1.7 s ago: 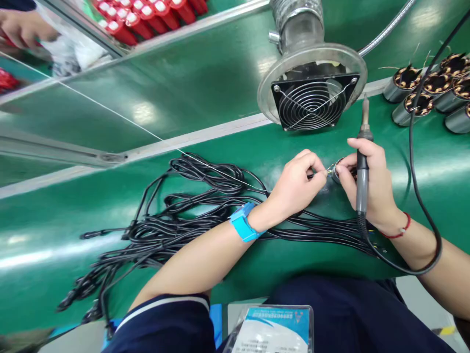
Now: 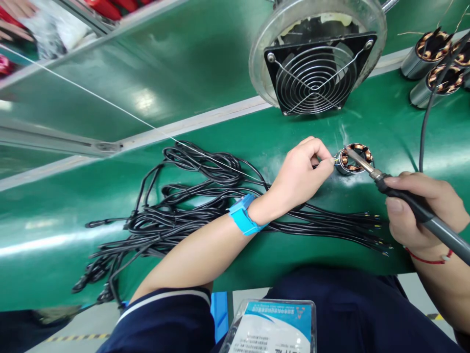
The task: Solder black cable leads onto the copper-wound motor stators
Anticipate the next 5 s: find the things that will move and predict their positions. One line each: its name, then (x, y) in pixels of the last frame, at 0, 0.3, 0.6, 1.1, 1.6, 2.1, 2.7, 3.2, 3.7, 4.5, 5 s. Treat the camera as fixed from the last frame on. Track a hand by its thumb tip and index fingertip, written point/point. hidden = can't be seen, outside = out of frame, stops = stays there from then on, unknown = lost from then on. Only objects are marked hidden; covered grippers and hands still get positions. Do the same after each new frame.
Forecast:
soldering iron: (415, 206) (409, 190) (383, 174) (375, 179) (386, 177) (377, 172) (423, 219) (415, 220) (417, 220) (407, 191) (391, 169)
black cable: (316, 163) (315, 163) (315, 163) (313, 167) (324, 173) (319, 170) (321, 171) (320, 172) (318, 172) (320, 173) (309, 200)
thin solder wire: (176, 140) (169, 137) (161, 134) (162, 132) (166, 126) (173, 129) (182, 133) (188, 137) (190, 139) (182, 136) (151, 124)
left hand: (324, 163)/(325, 169) (325, 162)/(326, 168) (325, 163)/(327, 168) (332, 162)/(335, 170) (332, 170)/(340, 174) (326, 168)/(331, 174) (331, 169)/(335, 175) (331, 169)/(334, 175) (332, 169)/(335, 174) (334, 168)/(336, 172) (336, 165)/(338, 165)
right hand: (380, 198)/(390, 176) (368, 184)/(384, 137) (354, 166)/(352, 131) (350, 168)/(352, 136) (351, 166)/(360, 130) (354, 166)/(350, 137) (387, 208)/(401, 184) (383, 215)/(390, 200) (384, 214)/(389, 196) (366, 194)/(394, 157) (361, 173)/(366, 133)

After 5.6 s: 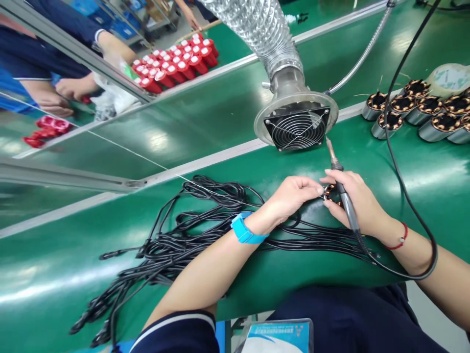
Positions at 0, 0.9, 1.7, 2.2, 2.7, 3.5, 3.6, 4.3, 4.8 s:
soldering iron: (344, 193) (345, 194) (345, 196) (372, 185) (361, 194) (334, 198) (334, 198) (411, 183) (418, 169)
copper-wound motor stator: (330, 193) (331, 192) (331, 195) (267, 157) (253, 148) stops
black cable: (297, 217) (296, 215) (298, 224) (269, 186) (268, 178) stops
thin solder wire: (180, 176) (176, 161) (173, 153) (133, 188) (114, 159) (175, 166) (181, 161) (184, 152) (186, 152)
left hand: (327, 190)/(322, 193) (322, 191)/(310, 195) (323, 201)/(326, 210) (244, 142)/(253, 147) (258, 172)/(260, 187) (319, 189)/(321, 193) (317, 186)/(319, 192) (320, 202)/(320, 207) (319, 206)/(319, 211)
right hand: (326, 202)/(322, 174) (332, 196)/(327, 173) (329, 192)/(327, 175) (351, 179)/(353, 160) (344, 183)/(339, 170) (321, 205)/(310, 187) (323, 205)/(310, 185) (429, 190)/(394, 176) (418, 160)/(419, 148)

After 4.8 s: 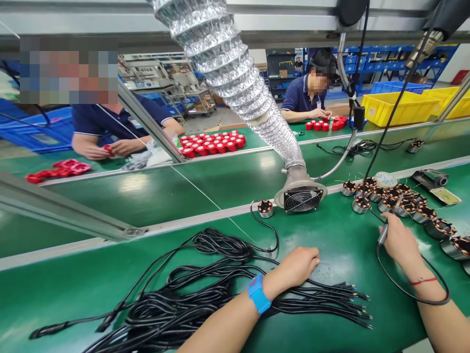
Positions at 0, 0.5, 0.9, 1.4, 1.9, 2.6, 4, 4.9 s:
soldering iron: (385, 231) (430, 204) (371, 205) (355, 235) (369, 223) (368, 227) (348, 242) (345, 249)
copper-wound motor stator: (361, 204) (361, 204) (360, 203) (333, 239) (333, 239) (333, 239) (333, 239) hidden
black cable: hidden hidden (330, 286) (326, 259) (324, 238) (326, 238) (323, 266) (305, 277)
thin solder wire: (220, 209) (219, 207) (220, 210) (219, 221) (219, 220) (213, 215) stops
left hand: (317, 262)/(317, 269) (318, 262)/(318, 266) (323, 286)/(322, 276) (322, 265)/(319, 263) (319, 246)/(316, 246) (321, 251)/(312, 248) (327, 246)/(318, 256) (326, 256)/(317, 260)
right hand: (383, 225)/(381, 216) (413, 205)/(417, 196) (367, 209)/(361, 202) (340, 235)/(337, 224) (348, 223)/(356, 209) (348, 227)/(353, 212) (329, 243)/(332, 226) (325, 254)/(327, 239)

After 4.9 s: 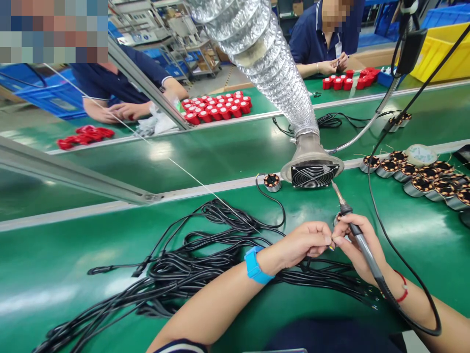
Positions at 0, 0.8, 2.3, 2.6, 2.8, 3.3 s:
soldering iron: (359, 237) (359, 228) (367, 226) (366, 225) (368, 230) (356, 224)
black cable: (310, 261) (298, 255) (302, 250) (303, 250) (303, 249) (304, 254)
thin solder wire: (209, 189) (210, 192) (229, 203) (229, 202) (228, 202) (225, 199)
left hand: (336, 243)/(325, 244) (322, 224)/(322, 230) (322, 217)/(321, 223) stops
right hand: (335, 239)/(338, 224) (346, 225)/(343, 206) (361, 231)/(361, 219) (356, 230)/(359, 208) (351, 226)/(351, 205) (334, 228)/(342, 206)

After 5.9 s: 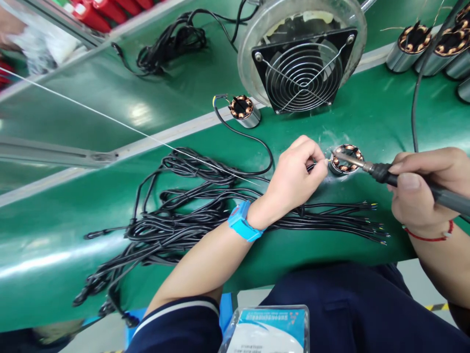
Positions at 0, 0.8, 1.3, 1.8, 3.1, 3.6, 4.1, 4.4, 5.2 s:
soldering iron: (411, 183) (376, 164) (371, 163) (369, 166) hidden hidden (413, 176) (395, 169) (378, 162)
black cable: (308, 169) (311, 166) (313, 176) (316, 176) (312, 171) (311, 172) (311, 171) (311, 171) (313, 196)
thin solder wire: (173, 148) (159, 142) (133, 112) (145, 103) (166, 140) (173, 142) (174, 144) (171, 142) (144, 135)
left hand: (318, 162)/(319, 170) (321, 161)/(321, 169) (332, 164)/(335, 169) (326, 168)/(331, 171) (325, 170)/(325, 175) (326, 170)/(325, 174) (326, 170)/(325, 173) (327, 169)/(326, 173) (332, 171)/(324, 167)
right hand: (391, 174)/(384, 171) (346, 167)/(353, 130) (342, 169)/(350, 135) (343, 168)/(347, 138) unknown

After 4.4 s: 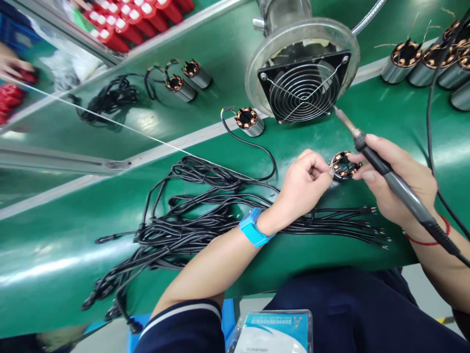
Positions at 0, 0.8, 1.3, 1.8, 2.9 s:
soldering iron: (389, 175) (375, 167) (360, 174) (365, 178) (364, 178)
copper-wound motor stator: (343, 166) (343, 166) (342, 176) stops
black cable: (312, 176) (314, 201) (291, 205) (291, 208) (298, 213)
thin solder wire: (184, 152) (160, 146) (153, 145) (159, 145) (143, 141)
left hand: (327, 175)/(326, 179) (332, 176)/(324, 173) (327, 173)/(318, 178) (329, 176)/(319, 178) (340, 187)/(334, 191)
right hand: (361, 175)/(370, 139) (347, 173)/(353, 140) (339, 182)/(335, 157) (341, 182)/(340, 154) (342, 175)/(341, 155)

